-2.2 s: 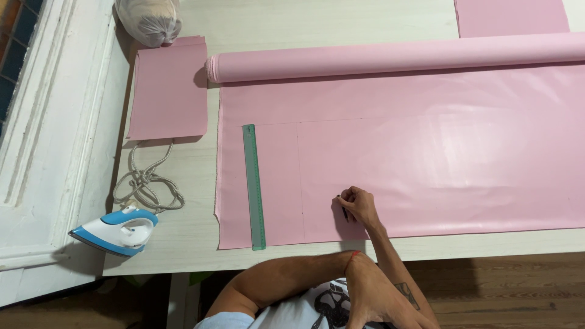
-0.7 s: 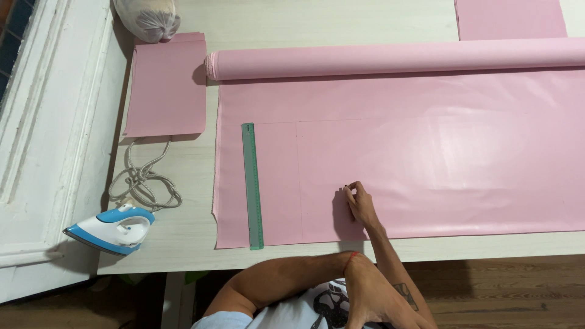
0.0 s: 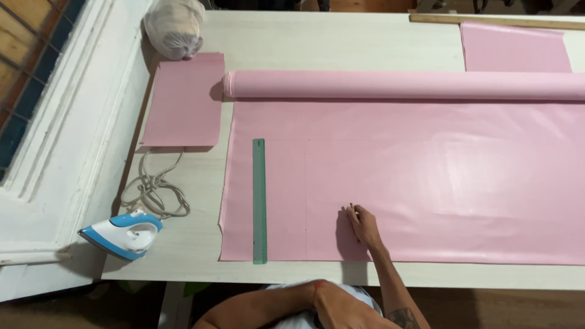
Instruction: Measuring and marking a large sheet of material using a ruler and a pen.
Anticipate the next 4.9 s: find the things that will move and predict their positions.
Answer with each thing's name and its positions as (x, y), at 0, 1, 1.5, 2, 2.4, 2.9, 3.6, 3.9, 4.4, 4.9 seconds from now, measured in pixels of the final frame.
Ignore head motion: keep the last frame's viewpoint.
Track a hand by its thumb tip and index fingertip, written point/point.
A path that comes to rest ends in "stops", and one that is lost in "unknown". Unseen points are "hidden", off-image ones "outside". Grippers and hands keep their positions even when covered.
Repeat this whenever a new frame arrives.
green plastic ruler: (260, 201) (260, 201) (260, 201) (260, 201) (260, 201) (264, 206) (271, 204) (280, 207) (279, 208) (294, 217)
black pen: (355, 222) (390, 214) (400, 214) (335, 245) (307, 258) (308, 258) (303, 256) (299, 250) (299, 250) hidden
left hand: outside (320, 284)/(291, 175) (338, 301)/(330, 189) (348, 286)/(357, 210) (301, 251)/(305, 225) (257, 212)/(271, 211) (266, 216)/(268, 211) (281, 229)/(285, 217) (289, 223)/(288, 221) (300, 235)/(305, 235)
right hand: (348, 207)/(349, 211) (352, 273)/(377, 202) (369, 278)/(389, 207) (383, 294)/(350, 244) (309, 260)/(315, 262) (312, 258)/(316, 264) (305, 258)/(310, 261) (301, 254)/(306, 258) (303, 256)/(305, 258) (316, 273)/(325, 259)

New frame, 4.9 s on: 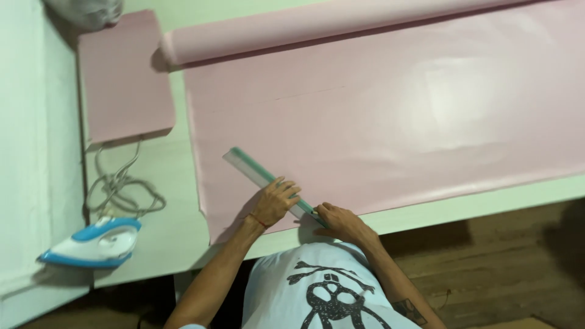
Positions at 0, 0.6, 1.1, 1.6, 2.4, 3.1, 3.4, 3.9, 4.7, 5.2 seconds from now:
green plastic ruler: (280, 187) (270, 193) (303, 170) (295, 161) (256, 226) (294, 235) (306, 236) (352, 184) (433, 154) (433, 157)
black pen: hidden hidden (348, 191) (342, 189) hidden hidden hidden hidden (443, 162) (412, 152)
left hand: (292, 198)/(298, 197) (276, 196)/(282, 194) (273, 206)/(257, 183) (244, 200)/(221, 178) (228, 194)/(239, 184) (312, 274)/(319, 259) (316, 269)/(324, 258) (324, 204)/(328, 187) (414, 173)/(417, 151) (419, 171)/(420, 157)
right hand: (314, 232)/(321, 216) (320, 237)/(318, 217) (336, 206)/(340, 198) (326, 198)/(334, 191) (288, 266)/(303, 249) (299, 292)/(316, 277) (359, 324)/(361, 327) (389, 301)/(388, 294) (454, 167)/(448, 163) (435, 151)/(426, 149)

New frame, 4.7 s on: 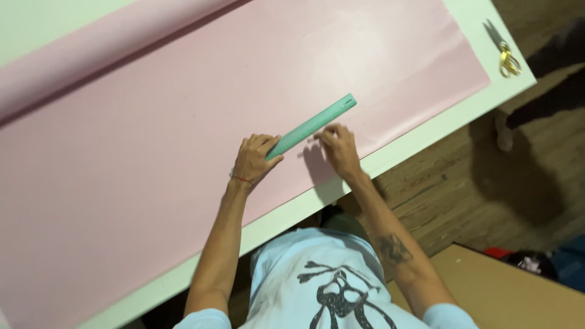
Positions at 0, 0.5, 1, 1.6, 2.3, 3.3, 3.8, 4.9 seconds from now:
black pen: (317, 137) (288, 136) (292, 129) stops
gold-handled scissors: (504, 50) (504, 50) (504, 50) (504, 50) (504, 50) (504, 50) (499, 55) (489, 159)
left hand: (282, 160)/(279, 138) (288, 156)/(285, 143) (300, 150)/(292, 131) (344, 158)/(340, 141) (351, 167)/(350, 146) (359, 158)/(356, 143) (370, 152)/(365, 137) (384, 130)/(385, 115)
right hand: (321, 141)/(315, 139) (298, 132)/(291, 132) (321, 132)/(316, 124) (345, 150)/(347, 146) (350, 149)/(353, 145) (483, 108)/(480, 112) (497, 78)/(499, 76) (479, 168)/(471, 158)

